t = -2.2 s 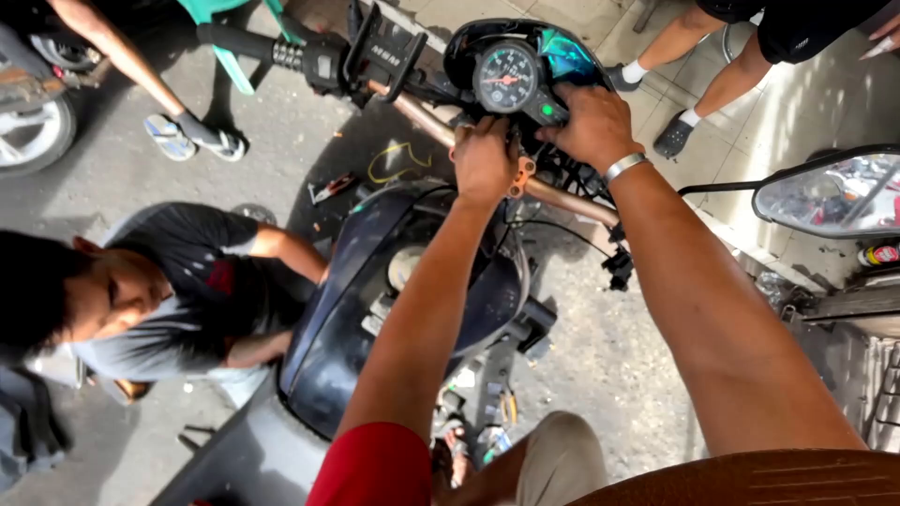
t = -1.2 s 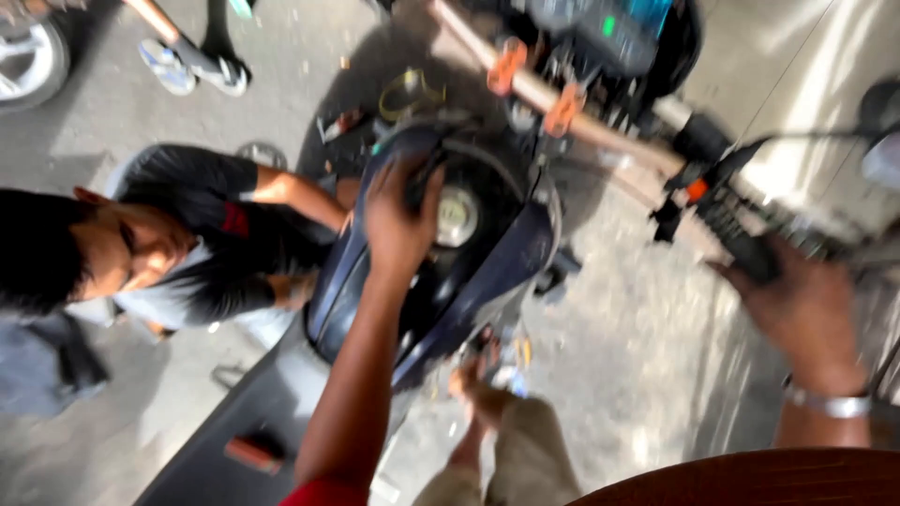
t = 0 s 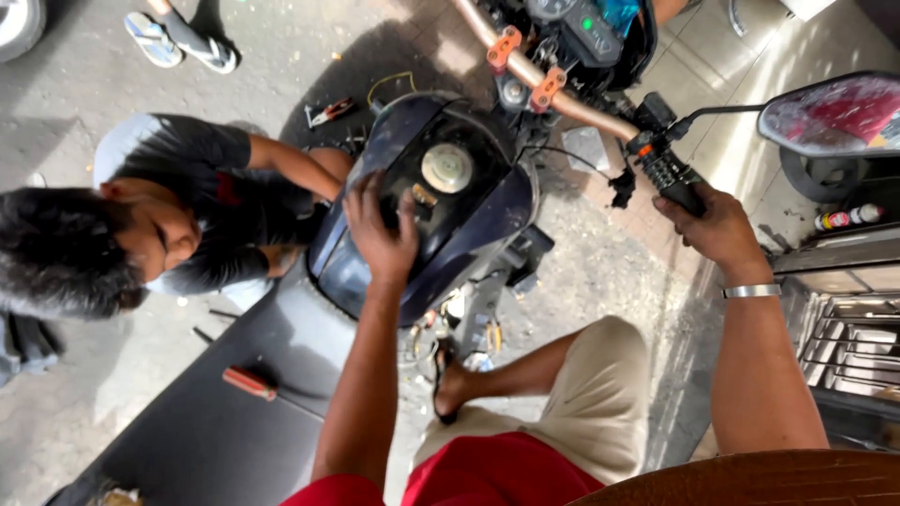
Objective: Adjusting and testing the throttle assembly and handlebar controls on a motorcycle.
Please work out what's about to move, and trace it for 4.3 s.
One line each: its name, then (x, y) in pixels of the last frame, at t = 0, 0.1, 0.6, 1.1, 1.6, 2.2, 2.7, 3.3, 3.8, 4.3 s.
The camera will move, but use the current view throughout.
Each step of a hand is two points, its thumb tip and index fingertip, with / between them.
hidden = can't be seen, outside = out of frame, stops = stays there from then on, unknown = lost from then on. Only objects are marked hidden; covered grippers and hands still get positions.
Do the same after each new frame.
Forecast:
black throttle housing with cable: (622, 187) (622, 187) (627, 189) (606, 195) (601, 203) (589, 201) (598, 200) (590, 192) (596, 194) (601, 198)
left hand: (406, 194)/(384, 173) (469, 191)/(453, 177) (624, 203)/(613, 206) (595, 205)/(594, 207) (591, 214)/(583, 218) (584, 208)/(575, 211) (590, 208)/(586, 202) (584, 204)/(579, 201) (593, 212)/(589, 204) (590, 215)/(585, 210)
right hand: (657, 200)/(670, 206) (654, 198)/(666, 202) (633, 197)/(645, 193) (606, 181)/(613, 180) (604, 190)/(608, 189) (593, 189)/(595, 192) (608, 184)/(605, 188) (601, 183)/(597, 193) (605, 191)/(598, 203) (612, 194)/(603, 200)

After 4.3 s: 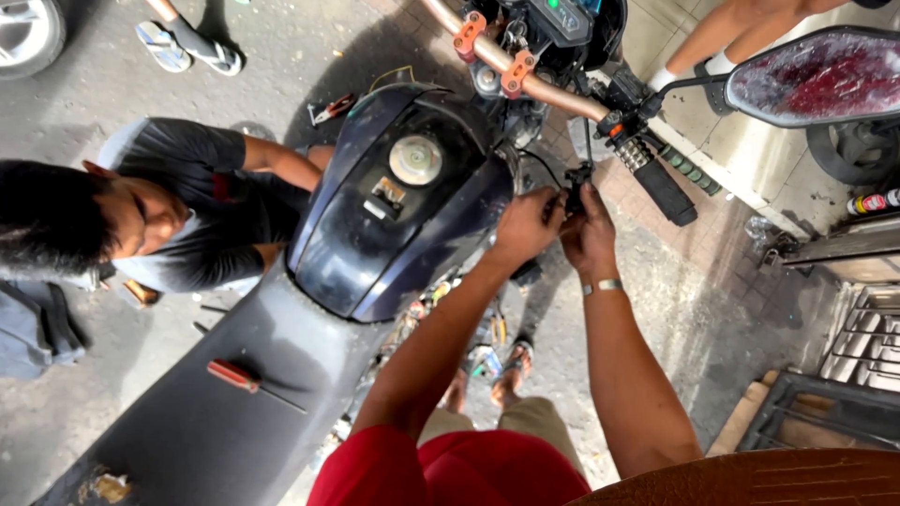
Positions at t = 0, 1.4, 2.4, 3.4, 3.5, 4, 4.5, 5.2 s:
small black switch housing half: hidden (378, 212) (288, 343) stops
left hand: (560, 205)/(557, 200) (566, 201)/(563, 195) (298, 352)/(279, 352) (383, 292)/(373, 281) (458, 271)/(451, 255) (574, 205)/(565, 197) stops

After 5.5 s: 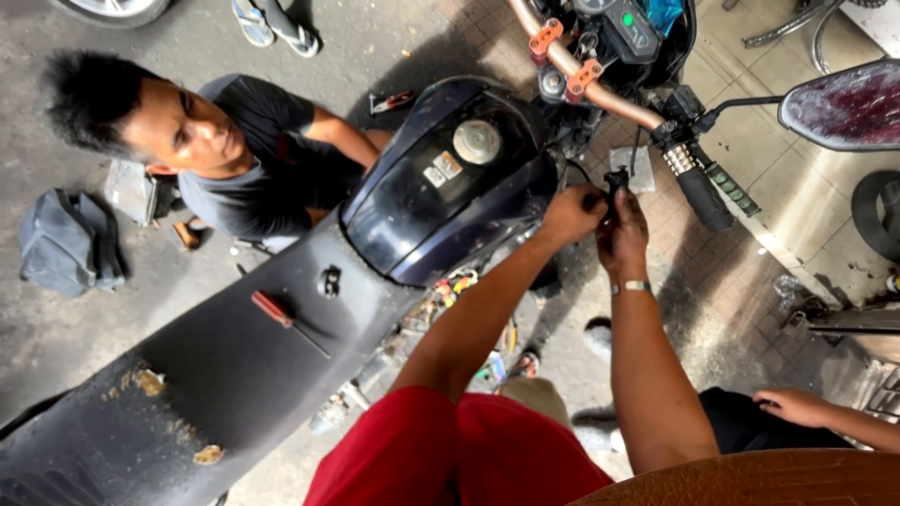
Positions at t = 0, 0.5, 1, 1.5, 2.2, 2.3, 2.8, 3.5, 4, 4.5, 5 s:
copper motorcycle handlebar: (564, 60) (564, 60) (564, 60) (564, 60) (553, 48) (557, 45) (592, 48) (567, 53) (560, 61) stops
black throttle housing with cable: (613, 187) (614, 186) (618, 183) (622, 184) (616, 160) (630, 157) (637, 160) (643, 165) (649, 177) (640, 192) (645, 185)
left hand: (606, 201)/(601, 195) (611, 204)/(605, 197) (607, 198)/(602, 190) (612, 198)/(606, 190) (623, 174)/(618, 172) (618, 169)/(612, 167) (630, 174)/(625, 175) (638, 187)/(634, 174) (653, 192)/(651, 181) (644, 161)/(636, 176) (642, 173)/(634, 182)
right hand: (622, 191)/(618, 194) (625, 188)/(619, 193) (624, 187)/(621, 191) (630, 185)/(625, 194) (684, 217)/(658, 216) (712, 207)/(680, 204) (709, 201)/(702, 182) (764, 206)/(719, 201) (662, 191)/(657, 187) (654, 199)/(658, 188) (635, 167)/(645, 182)

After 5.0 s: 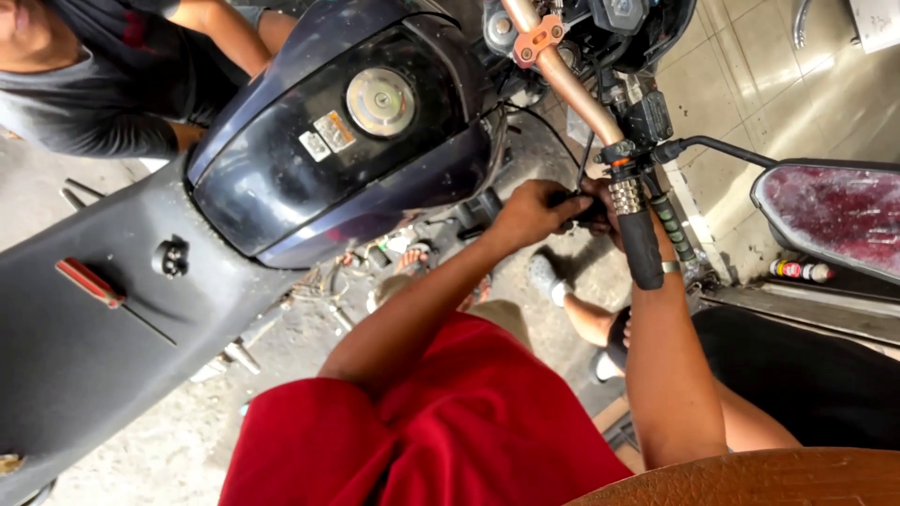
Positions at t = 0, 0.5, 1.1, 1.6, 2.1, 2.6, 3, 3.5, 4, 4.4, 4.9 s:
black throttle housing with cable: (586, 205) (581, 199) (574, 194) (566, 189) (555, 167) (565, 165) (568, 160) (574, 157) (580, 188) (572, 179) (577, 168)
left hand: (585, 201)/(575, 202) (590, 198)/(581, 191) (585, 194)/(567, 200) (578, 182)/(558, 184) (556, 146)/(549, 155) (602, 159)/(567, 161) (589, 171)/(574, 147) (589, 176)/(578, 135) (592, 208)/(585, 160) (574, 201)/(563, 159) (571, 186)/(577, 148)
right hand: (582, 174)/(589, 194) (579, 187)/(584, 207) (581, 187)/(580, 207) (582, 187)/(579, 206) (566, 181)/(573, 180) (572, 189)/(551, 180) (561, 198)/(574, 180) (567, 206)/(572, 183) (568, 213)/(574, 199) (568, 204)/(552, 209) (567, 189)/(566, 176)

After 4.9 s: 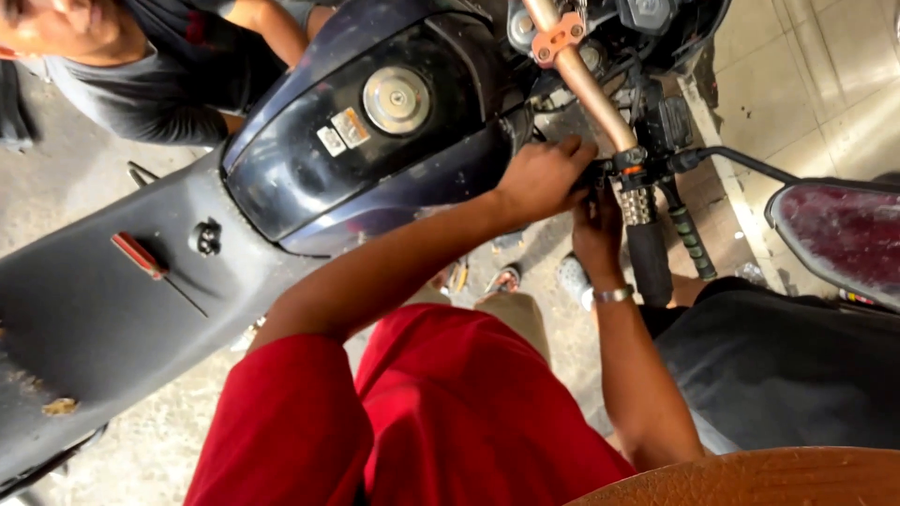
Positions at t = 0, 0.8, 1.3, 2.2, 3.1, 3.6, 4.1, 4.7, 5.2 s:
black throttle housing with cable: (592, 174) (574, 171) (573, 184) (557, 180) (574, 203) (580, 189) (585, 210) (584, 214) (588, 223)
left hand: (583, 192)/(591, 153) (573, 192)/(567, 159) (573, 209)/(563, 170) (574, 185)/(530, 154) (580, 212)/(589, 172) (599, 209)/(587, 156) (593, 233)/(595, 182) (596, 237)/(595, 197) (601, 234)/(594, 209)
right hand: (580, 195)/(581, 181) (580, 195)/(562, 170) (596, 184)/(582, 173) (585, 177)/(574, 193) (573, 181)/(555, 169) (583, 197)/(562, 188) (591, 242)/(567, 236) (594, 267)/(569, 264) (582, 224)/(554, 228)

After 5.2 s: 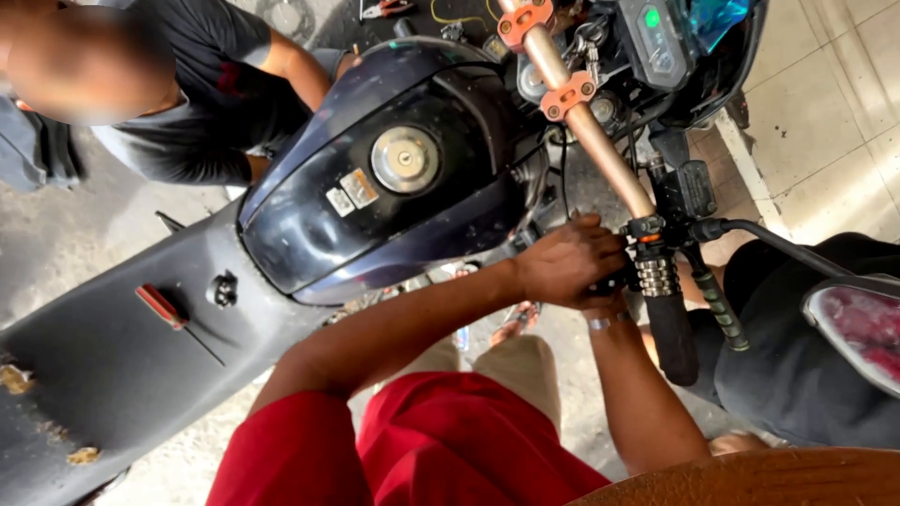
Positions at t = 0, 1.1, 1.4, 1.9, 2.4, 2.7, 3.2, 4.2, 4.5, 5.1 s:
copper motorcycle handlebar: (546, 59) (556, 78) (561, 82) (560, 88) (560, 96) (562, 98) (560, 100) (565, 112) (575, 115) (569, 98)
black throttle housing with cable: (610, 275) (592, 259) (605, 258) (611, 261) (585, 261) (564, 258) (612, 247) (618, 268) stops
left hand: (623, 298)/(615, 271) (592, 279)/(591, 243) (608, 272)/(610, 228) (621, 278)/(622, 228) (592, 287)/(582, 247) (573, 276)/(576, 235) (616, 277)/(632, 247) (626, 284)/(633, 254) (633, 285)/(633, 251) (618, 290)/(621, 256)
right hand: (605, 270)/(576, 273) (655, 329)/(692, 302) (669, 331)/(699, 305) (654, 331)/(689, 308) (650, 334)/(690, 305) (650, 333)/(690, 306) (641, 331)/(682, 307) (647, 323)/(680, 316) (650, 328)/(683, 320) (674, 330)/(696, 312)

